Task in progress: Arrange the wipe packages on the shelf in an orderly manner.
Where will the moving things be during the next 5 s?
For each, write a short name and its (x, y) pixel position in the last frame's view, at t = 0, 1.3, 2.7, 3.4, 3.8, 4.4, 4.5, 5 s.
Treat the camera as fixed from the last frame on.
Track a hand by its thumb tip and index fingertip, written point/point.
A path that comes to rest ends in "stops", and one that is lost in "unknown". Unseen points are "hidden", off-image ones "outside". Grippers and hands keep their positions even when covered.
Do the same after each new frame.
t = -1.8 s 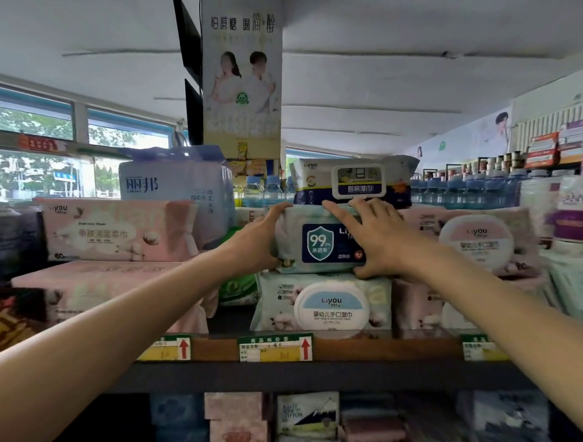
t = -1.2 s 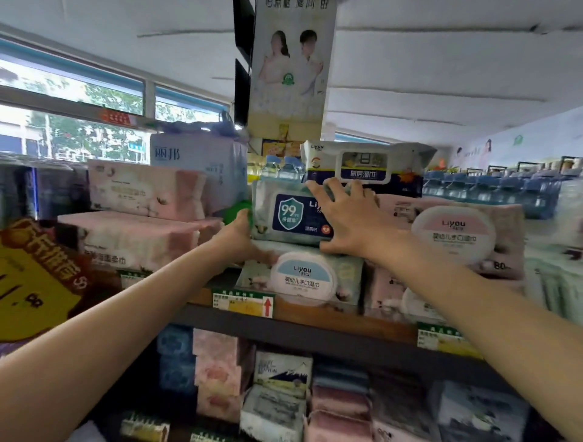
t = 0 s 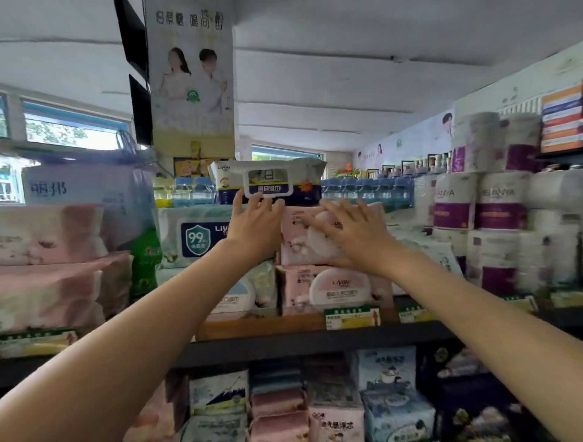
teal Liyou 99% wipes pack: (208, 237) (208, 237) (208, 237) (217, 238) (230, 237) stops
left hand: (280, 223)/(279, 197) (294, 255)/(301, 216) (220, 192)/(227, 161) (228, 218)/(232, 208) (244, 219)/(245, 200) (191, 245)/(209, 200) (216, 237)/(231, 194) (400, 235)/(410, 207)
right hand: (316, 259)/(302, 210) (346, 222)/(340, 201) (282, 185)/(287, 155) (266, 213)/(255, 209) (285, 200)/(280, 210) (271, 221)/(247, 195) (293, 211)/(273, 183) (440, 258)/(431, 220)

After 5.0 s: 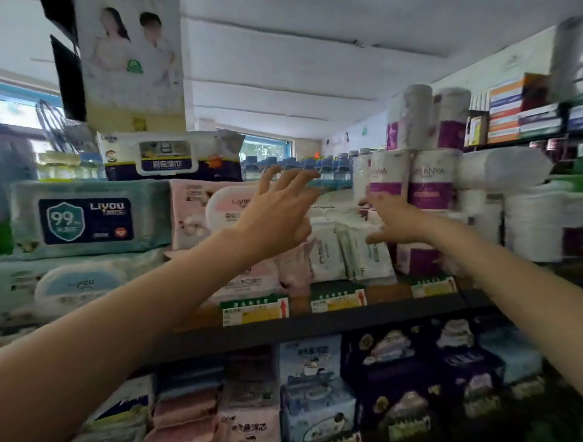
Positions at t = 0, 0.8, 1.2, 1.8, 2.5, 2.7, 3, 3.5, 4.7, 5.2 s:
small white wipes pack: (368, 252) (386, 249) (380, 243) (380, 242) (370, 240) (362, 242) (362, 245) (361, 251) (363, 247) (360, 244)
left hand: (310, 214)/(324, 182) (331, 264)/(323, 215) (325, 244)/(335, 210) (316, 214)/(316, 218) (324, 241)/(317, 223) (323, 250)/(316, 221) (339, 251)/(323, 222) (333, 254)/(311, 227) (338, 263)/(334, 213) (332, 262)/(333, 212)
right hand: (362, 240)/(357, 199) (366, 269)/(342, 216) (361, 261)/(342, 209) (368, 246)/(356, 225) (348, 225)/(341, 205) (368, 239)/(355, 215) (355, 231)/(352, 222) (331, 254)/(308, 215) (370, 242)/(351, 208) (350, 264)/(344, 203)

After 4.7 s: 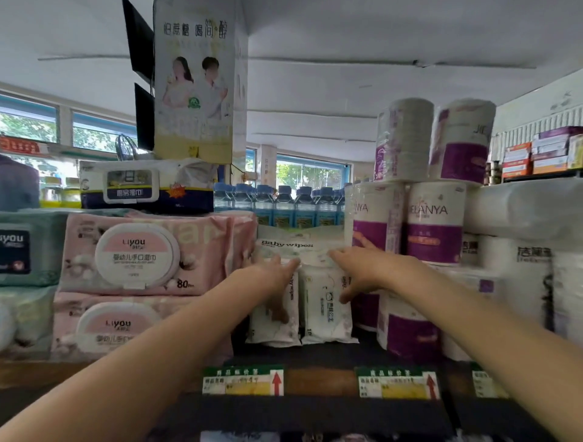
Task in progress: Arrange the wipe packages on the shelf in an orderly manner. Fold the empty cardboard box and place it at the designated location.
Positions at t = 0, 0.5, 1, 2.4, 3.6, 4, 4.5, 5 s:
small white wipes pack: (275, 305) (276, 304) (277, 307) (279, 303) (170, 325) hidden hidden hidden
small white wipes pack: (327, 303) (323, 299) (322, 302) (323, 301) (200, 333) hidden hidden hidden
left hand: (285, 321)/(299, 255) (281, 318)/(297, 253) (268, 302)/(286, 256) (272, 289)/(281, 246) outside unknown
right hand: (332, 298)/(322, 250) (308, 323)/(310, 244) (308, 323)/(300, 253) (329, 324)/(320, 253) outside unknown

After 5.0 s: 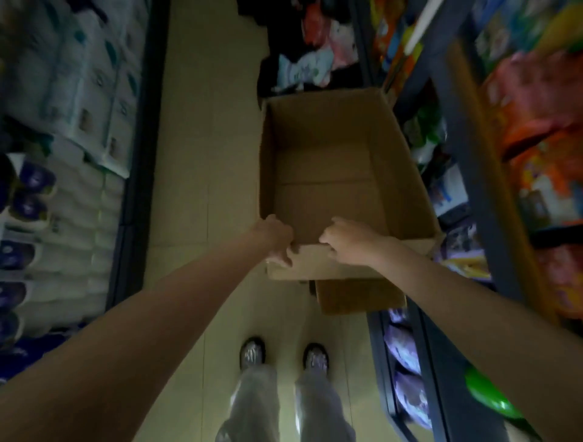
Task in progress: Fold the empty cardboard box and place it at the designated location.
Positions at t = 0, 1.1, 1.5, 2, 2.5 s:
brown cardboard box: (339, 182) outside outside outside outside
left hand: (292, 266)/(284, 241) outside outside outside outside
right hand: (329, 247)/(324, 251) outside outside outside outside

